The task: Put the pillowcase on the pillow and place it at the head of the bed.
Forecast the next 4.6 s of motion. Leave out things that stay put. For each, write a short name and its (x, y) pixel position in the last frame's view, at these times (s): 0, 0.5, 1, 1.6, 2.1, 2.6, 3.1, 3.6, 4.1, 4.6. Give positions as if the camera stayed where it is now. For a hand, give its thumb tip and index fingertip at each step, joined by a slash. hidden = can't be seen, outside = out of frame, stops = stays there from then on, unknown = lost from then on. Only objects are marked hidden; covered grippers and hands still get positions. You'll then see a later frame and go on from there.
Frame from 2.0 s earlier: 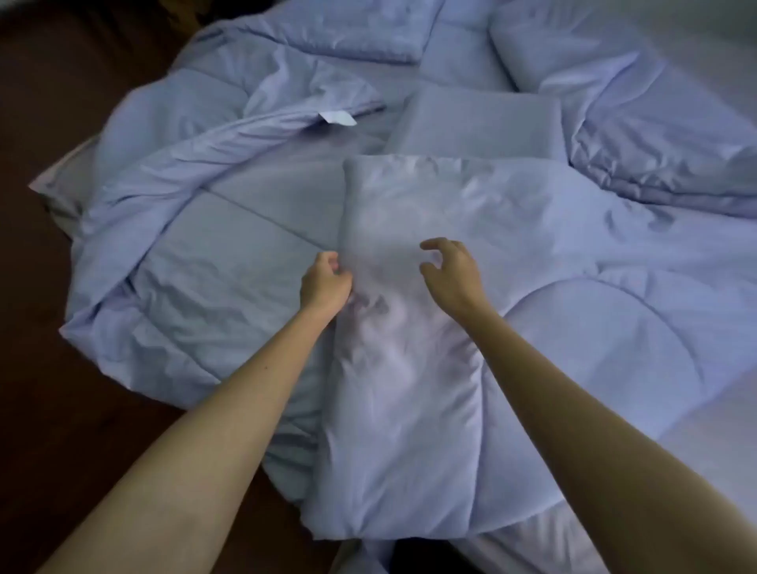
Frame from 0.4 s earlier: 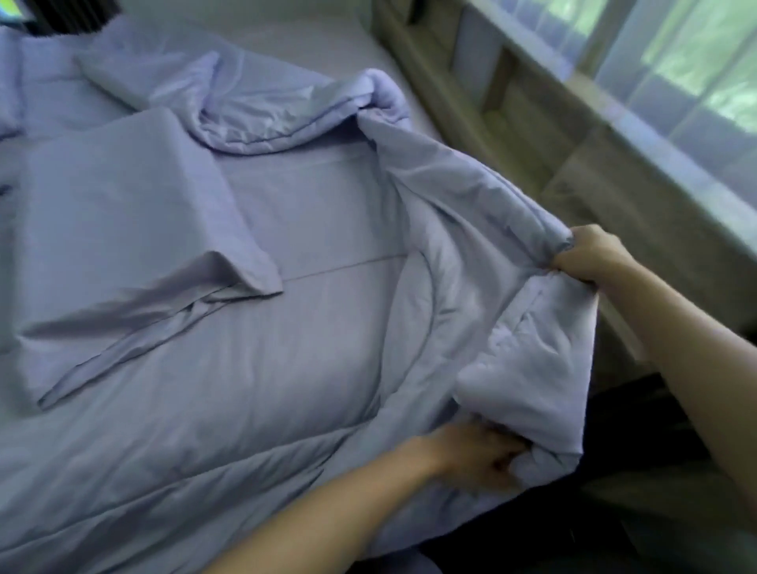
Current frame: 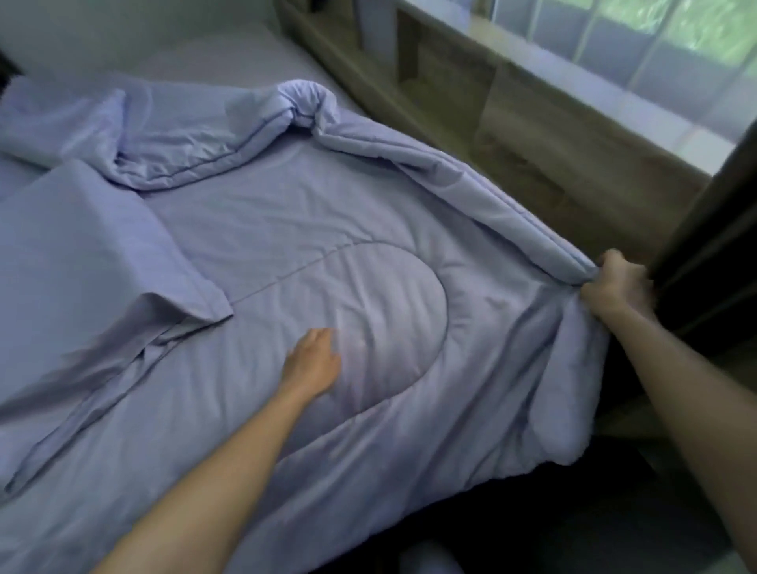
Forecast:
lavender quilted comforter: (296, 320) (301, 292) (261, 324) (290, 303) (134, 298) (134, 298) (134, 298) (134, 298) outside outside
left hand: (330, 349)/(329, 329) (346, 351)/(323, 319) (309, 383)/(294, 350) (369, 342)/(352, 312) (131, 394)/(143, 374) outside outside outside outside outside
right hand: (599, 282)/(607, 273) (443, 313)/(450, 286) (476, 259)/(502, 260) (475, 277)/(498, 271) (183, 356)/(171, 348) outside outside outside outside outside

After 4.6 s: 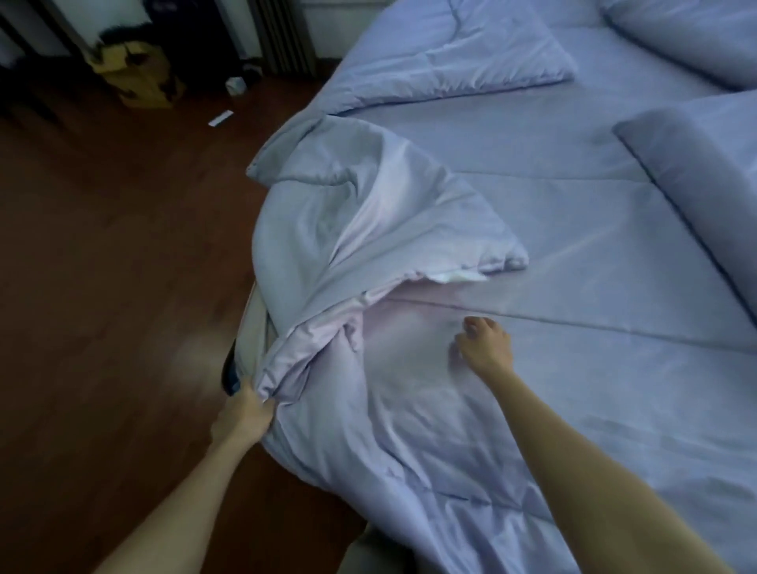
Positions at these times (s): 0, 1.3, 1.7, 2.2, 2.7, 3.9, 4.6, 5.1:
lavender quilted comforter: (520, 260) (397, 286) (402, 326) (398, 333) (538, 203) stops
left hand: (274, 397)/(256, 389) (156, 295)/(149, 286) (46, 441)/(40, 432) (117, 461)/(117, 436) outside outside outside outside
right hand: (460, 339)/(465, 325) (326, 385)/(339, 367) (247, 481)/(279, 439) (249, 494)/(280, 463) (21, 370)/(6, 351) outside outside outside

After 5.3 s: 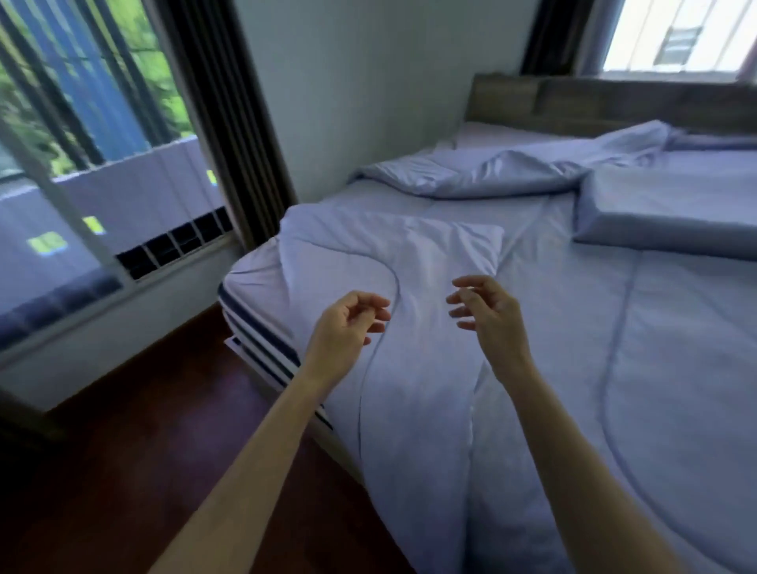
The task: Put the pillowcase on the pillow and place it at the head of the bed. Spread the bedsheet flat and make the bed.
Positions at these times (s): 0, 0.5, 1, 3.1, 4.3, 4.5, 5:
lavender quilted comforter: (550, 320) (550, 320) (499, 329) (371, 328) (350, 229) stops
left hand: (374, 310)/(393, 308) (406, 289)/(417, 291) (416, 308)/(418, 302) (101, 356)/(116, 359) (70, 134)/(70, 132) (93, 124)/(95, 122) (169, 107)/(177, 101)
right hand: (468, 294)/(457, 287) (503, 319)/(502, 314) (411, 370)/(438, 369) (150, 415)/(152, 419) (111, 138)/(107, 133) (131, 125)/(127, 120) (194, 114)/(191, 100)

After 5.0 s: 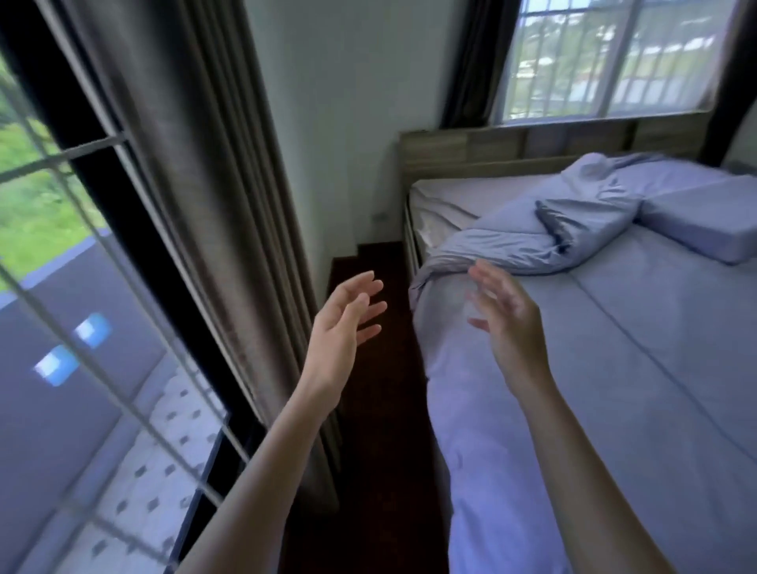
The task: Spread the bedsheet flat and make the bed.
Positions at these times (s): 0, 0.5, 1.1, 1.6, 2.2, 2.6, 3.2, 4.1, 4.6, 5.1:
lavender quilted comforter: (609, 331) (609, 331) (609, 331) (609, 331) (609, 331) (568, 299) (550, 241) (486, 183) (484, 189) (474, 189)
left hand: (365, 293)/(378, 271) (409, 210)/(419, 204) (449, 178)/(460, 178) (470, 207)/(477, 209) (529, 228)/(535, 229) (566, 230)/(568, 228) (544, 186)/(545, 190) (398, 170)/(402, 167) (389, 188)/(388, 189) (399, 182)/(394, 184)
right hand: (475, 289)/(477, 259) (494, 214)/(497, 202) (517, 187)/(519, 185) (523, 218)/(523, 219) (549, 265)/(554, 268) (538, 260)/(549, 270) (499, 214)/(502, 217) (415, 210)/(415, 209) (439, 209)/(446, 210) (436, 203)/(446, 204)

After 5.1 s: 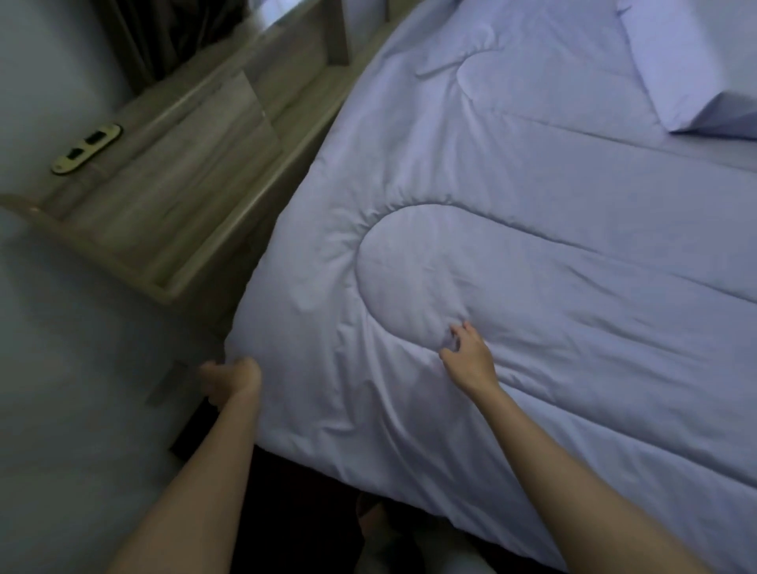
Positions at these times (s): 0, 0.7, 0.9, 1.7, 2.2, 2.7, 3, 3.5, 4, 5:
lavender quilted comforter: (520, 260) (472, 265) (469, 261) (454, 259) (474, 255) (496, 282) stops
left hand: (238, 362)/(216, 369) (266, 274)/(276, 287) (281, 284)/(283, 278) (257, 284)/(253, 266) (283, 254)/(279, 248) (425, 320)/(427, 292) (351, 290)/(336, 270) (480, 243)/(475, 225) (340, 280)/(319, 266) (522, 353)/(496, 325)
right hand: (446, 352)/(452, 326) (388, 315)/(408, 283) (380, 315)/(405, 286) (366, 320)/(395, 292) (378, 316)/(401, 292) (484, 322)/(503, 305) (634, 403)/(660, 392) (524, 256)/(534, 240) (745, 447)/outside outside

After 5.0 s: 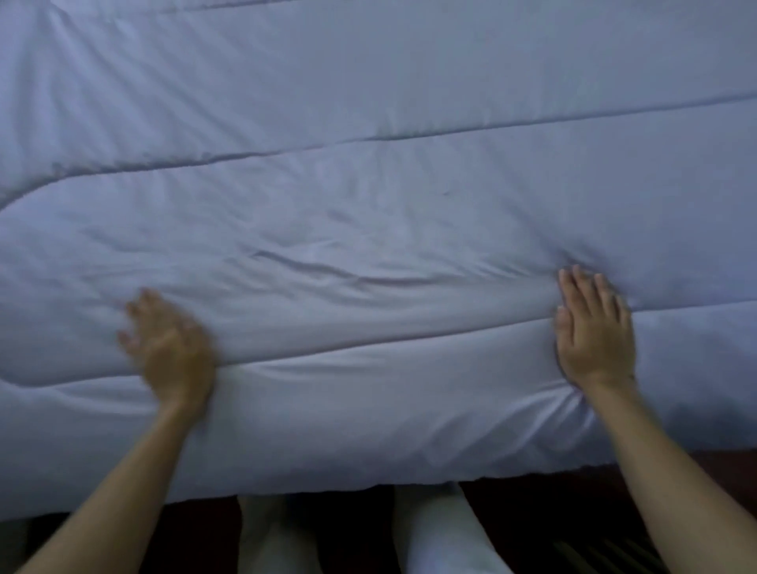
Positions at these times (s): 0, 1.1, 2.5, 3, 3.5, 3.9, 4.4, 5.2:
left hand: (187, 322)/(157, 303) (339, 196)/(317, 174) outside (518, 290)/(472, 281) outside outside outside outside
right hand: (563, 307)/(567, 276) (496, 161)/(496, 136) outside (700, 283)/(667, 252) outside outside outside outside

